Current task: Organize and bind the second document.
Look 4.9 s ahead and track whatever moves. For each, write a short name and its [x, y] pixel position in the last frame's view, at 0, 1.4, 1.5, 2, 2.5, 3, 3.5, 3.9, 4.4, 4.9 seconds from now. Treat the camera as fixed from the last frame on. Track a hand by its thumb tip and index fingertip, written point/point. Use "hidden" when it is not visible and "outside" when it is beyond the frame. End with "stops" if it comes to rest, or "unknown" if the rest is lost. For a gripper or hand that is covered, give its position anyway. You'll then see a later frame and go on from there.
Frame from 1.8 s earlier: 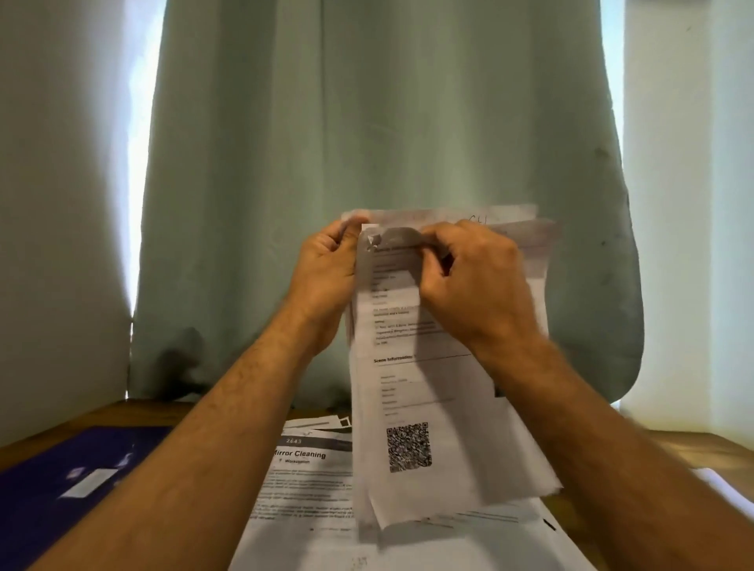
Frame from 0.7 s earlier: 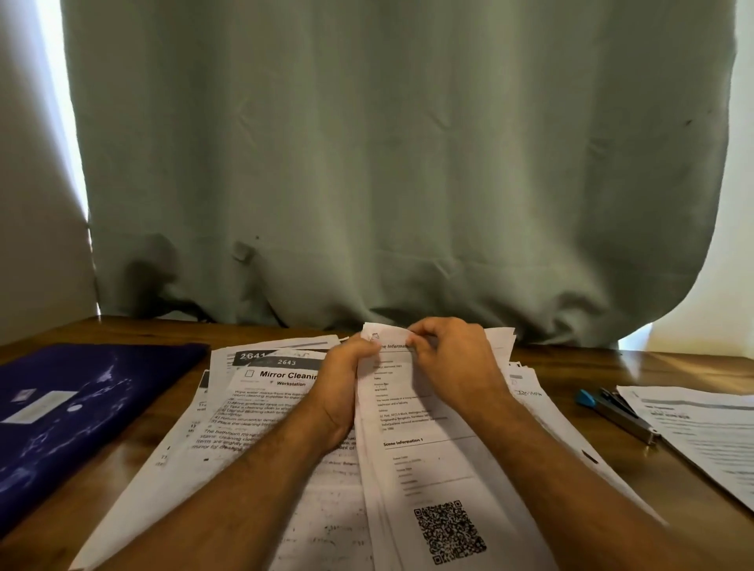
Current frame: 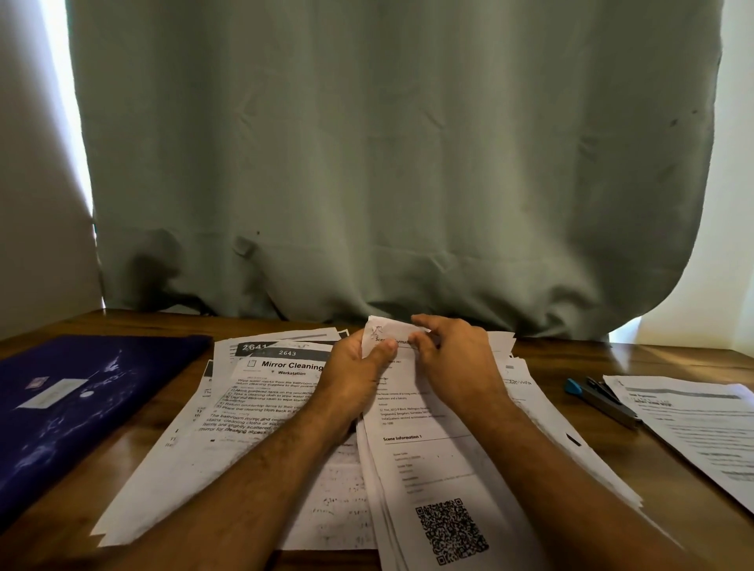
paper stack with QR code front page: [445, 450] [434, 451] [433, 447] [432, 443] [411, 439] [406, 439] [396, 435] [395, 432] [390, 414] [339, 401]
Mirror Cleaning sheet: [277, 430] [285, 438] [283, 439] [284, 431] [283, 409] [286, 398] [286, 397] [286, 395] [284, 394] hidden
left hand: [390, 330]/[396, 332] [313, 370]/[279, 340] [313, 371]/[274, 337] [278, 346]/[240, 317] [244, 312]/[252, 310] [236, 295]/[248, 294] [238, 290]/[252, 291] [237, 289]/[255, 292] [247, 288]/[265, 295] [252, 278]/[280, 296]
right hand: [412, 326]/[415, 309] [402, 351]/[403, 354] [403, 344]/[404, 347] [397, 342]/[395, 342] [377, 340]/[372, 331] [371, 339]/[366, 326] [355, 334]/[350, 320] [353, 332]/[350, 316] [338, 297]/[339, 298] [311, 294]/[305, 298]

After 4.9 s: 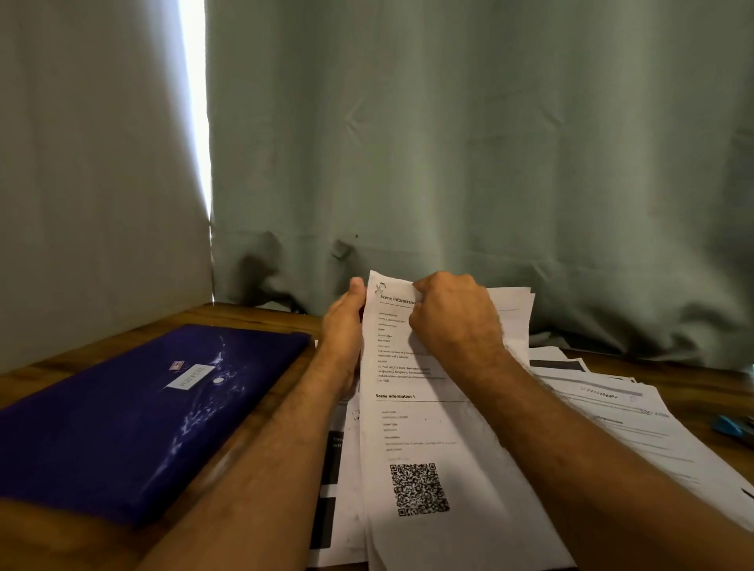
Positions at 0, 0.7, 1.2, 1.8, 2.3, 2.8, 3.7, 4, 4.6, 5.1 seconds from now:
paper stack with QR code front page: [454, 412] [462, 392] [517, 383] [539, 330] [560, 321] [550, 313] [564, 317] [555, 337] [542, 450] [541, 469]
left hand: [368, 281]/[391, 299] [384, 304]/[389, 295] [474, 353]/[477, 345] [491, 320]/[482, 307] [513, 306]/[496, 288] [502, 306]/[501, 298] [514, 310]/[515, 306] [498, 315]/[497, 322] [473, 341]/[480, 363] [467, 348]/[478, 359]
right hand: [425, 299]/[417, 302] [507, 360]/[514, 356] [576, 362]/[570, 359] [589, 334]/[597, 309] [631, 305]/[623, 289] [576, 330]/[591, 316] [584, 340]/[597, 321] [618, 322]/[614, 315] [597, 377]/[595, 385] [609, 358]/[604, 378]

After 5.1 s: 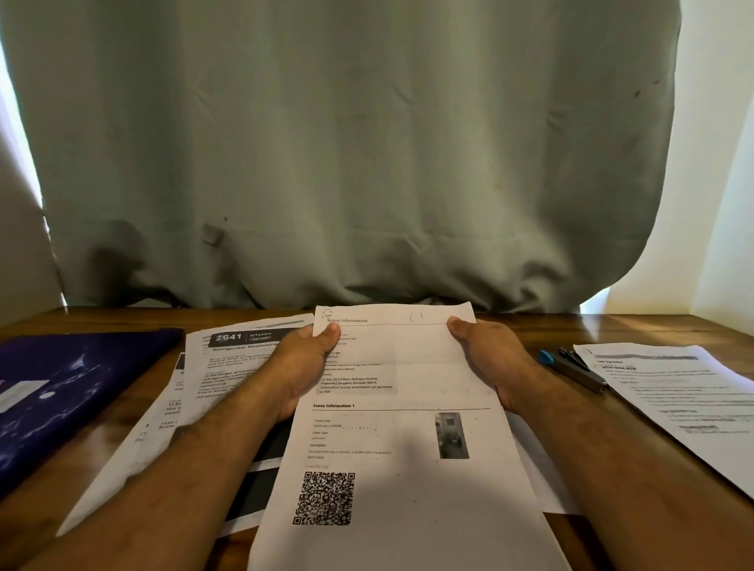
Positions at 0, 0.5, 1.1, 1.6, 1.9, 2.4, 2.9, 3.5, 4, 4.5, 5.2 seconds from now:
paper stack with QR code front page: [401, 421] [402, 425] [434, 424] [431, 428] [437, 425] [441, 431] [444, 433] [447, 433] [452, 434] stops
blue and gray stapler: [574, 370] [574, 370] hidden hidden hidden hidden [542, 359] [523, 329] [518, 343] [516, 351] [516, 353]
left hand: [333, 323]/[346, 331] [322, 311]/[338, 321] [367, 313]/[375, 326] [485, 296]/[481, 263] [488, 308]/[498, 301] [475, 338]/[482, 336] [478, 334]/[480, 328] [482, 326]/[485, 317] [488, 324]/[498, 308] [499, 333]/[509, 317] [499, 336]/[507, 315]
right hand: [451, 315]/[452, 333] [449, 316]/[451, 333] [497, 335]/[490, 347] [497, 331]/[499, 352] [497, 336]/[499, 352] [550, 345]/[552, 343] [538, 361]/[554, 352] [518, 334]/[519, 314] [496, 352]/[509, 335] [496, 361]/[504, 344] [500, 353]/[514, 346]

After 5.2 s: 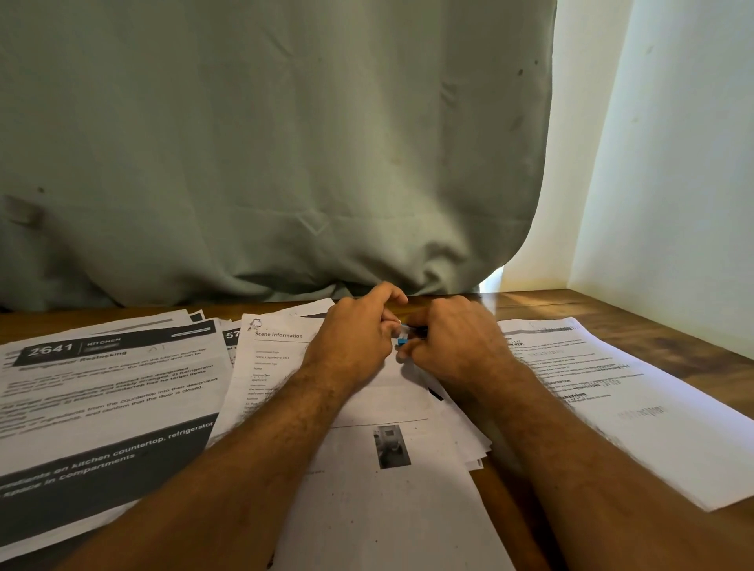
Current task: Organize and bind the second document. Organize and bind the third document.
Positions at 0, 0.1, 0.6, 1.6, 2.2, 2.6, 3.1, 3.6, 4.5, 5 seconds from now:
paper stack with QR code front page: [349, 438] [349, 439] [345, 438] [343, 408] [487, 371] [649, 367] [644, 401] [636, 400] [509, 362] [509, 362]
blue and gray stapler: [408, 339] [409, 338] [437, 337] hidden hidden hidden [443, 351] stops
left hand: [394, 322]/[402, 298] [396, 321]/[401, 298] [402, 318]/[406, 309] [350, 258]/[338, 232] [396, 310]/[403, 307] [532, 335]/[524, 324] [541, 352]/[515, 335] [567, 384]/[538, 346] [332, 360]/[305, 326] [326, 365]/[279, 336]
right hand: [394, 340]/[410, 331] [397, 335]/[411, 330] [434, 345]/[444, 334] [415, 342]/[406, 340] [504, 294]/[501, 307] [640, 322]/[640, 318] [658, 370]/[636, 348] [646, 370]/[625, 356] [412, 338]/[419, 338] [427, 349]/[415, 348]

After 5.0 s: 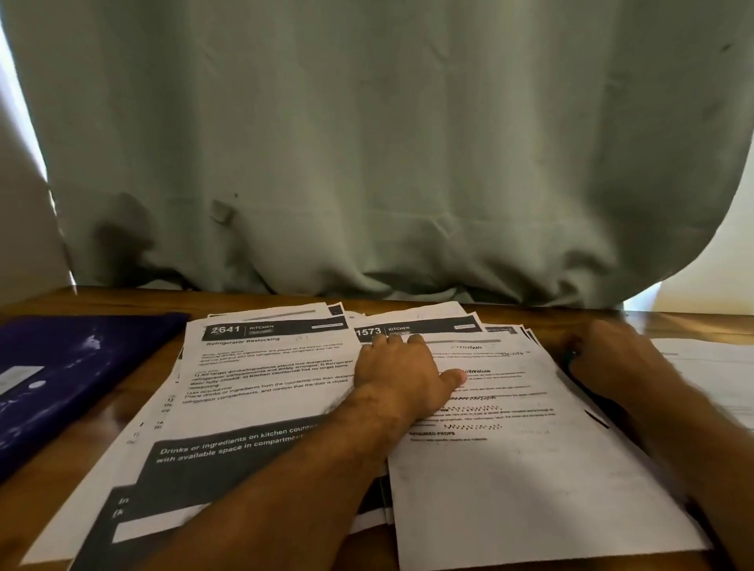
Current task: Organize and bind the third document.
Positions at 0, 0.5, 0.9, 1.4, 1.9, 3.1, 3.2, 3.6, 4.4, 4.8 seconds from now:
2641 Refrigerator Restocking sheet: [259, 398] [259, 398] [259, 398] [271, 392] [282, 398] [315, 148] [340, 117] [542, 296] [357, 416] [339, 426]
white text sheet with gray header: hidden hidden hidden hidden hidden [129, 429] [129, 429] [129, 429] [199, 404] [203, 397]
left hand: [467, 370]/[414, 336] [441, 362]/[383, 333] [413, 351]/[380, 325] [282, 363]/[247, 339] [266, 356]/[209, 323] [210, 217]/[297, 253] [303, 284]/[325, 291] [392, 383]/[391, 377] [276, 355]/[240, 330] [248, 348]/[192, 319]
right hand: [576, 369]/[561, 366] [460, 388]/[465, 360] [467, 387]/[463, 361] [341, 346]/[332, 331] [285, 337]/[291, 315] outside/[368, 0] outside [488, 178]/[479, 172] [331, 312]/[331, 306] [299, 330]/[312, 324]

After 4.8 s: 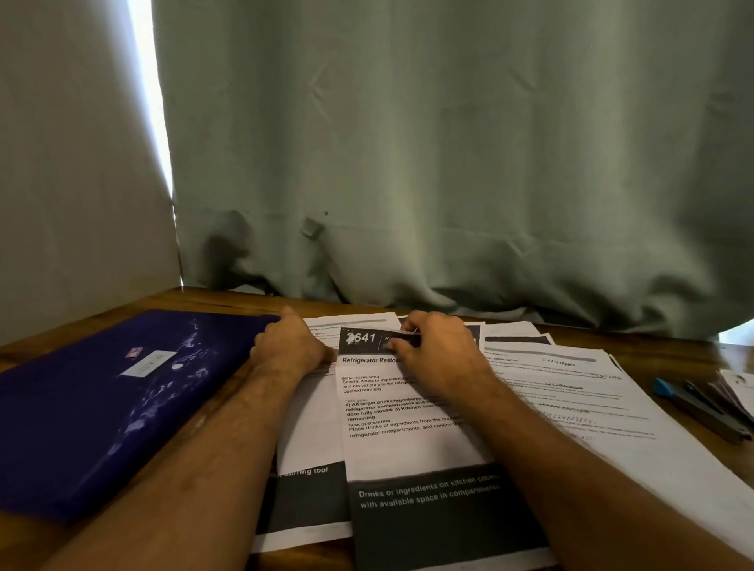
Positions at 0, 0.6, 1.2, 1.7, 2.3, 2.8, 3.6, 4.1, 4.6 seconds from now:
2641 Refrigerator Restocking sheet: [424, 430] [410, 420] [371, 365] [366, 336] [504, 186] [573, 423] [566, 459] [557, 458] [563, 436]
white text sheet with gray header: [318, 389] [322, 361] [292, 405] [272, 417] [396, 443] [524, 469] [549, 466] hidden hidden
white text sheet with pen scribbles: [601, 418] [601, 418] [601, 418] [601, 418] [601, 418] [554, 389] [506, 360] [546, 339] [486, 405]
left hand: [336, 351]/[289, 321] [304, 291]/[309, 299] [345, 248]/[345, 264] [327, 220]/[333, 214] [448, 108]/[449, 100] [465, 275]/[478, 326] [479, 362]/[472, 332] [487, 335]/[481, 321] [463, 340]/[484, 340]
right hand: [387, 337]/[397, 332] [391, 315]/[391, 312] [365, 251]/[373, 256] [363, 216]/[370, 197] [521, 23]/[513, 24] [554, 310]/[551, 312] [536, 371]/[534, 369] [529, 366]/[523, 363] [544, 343]/[539, 320]

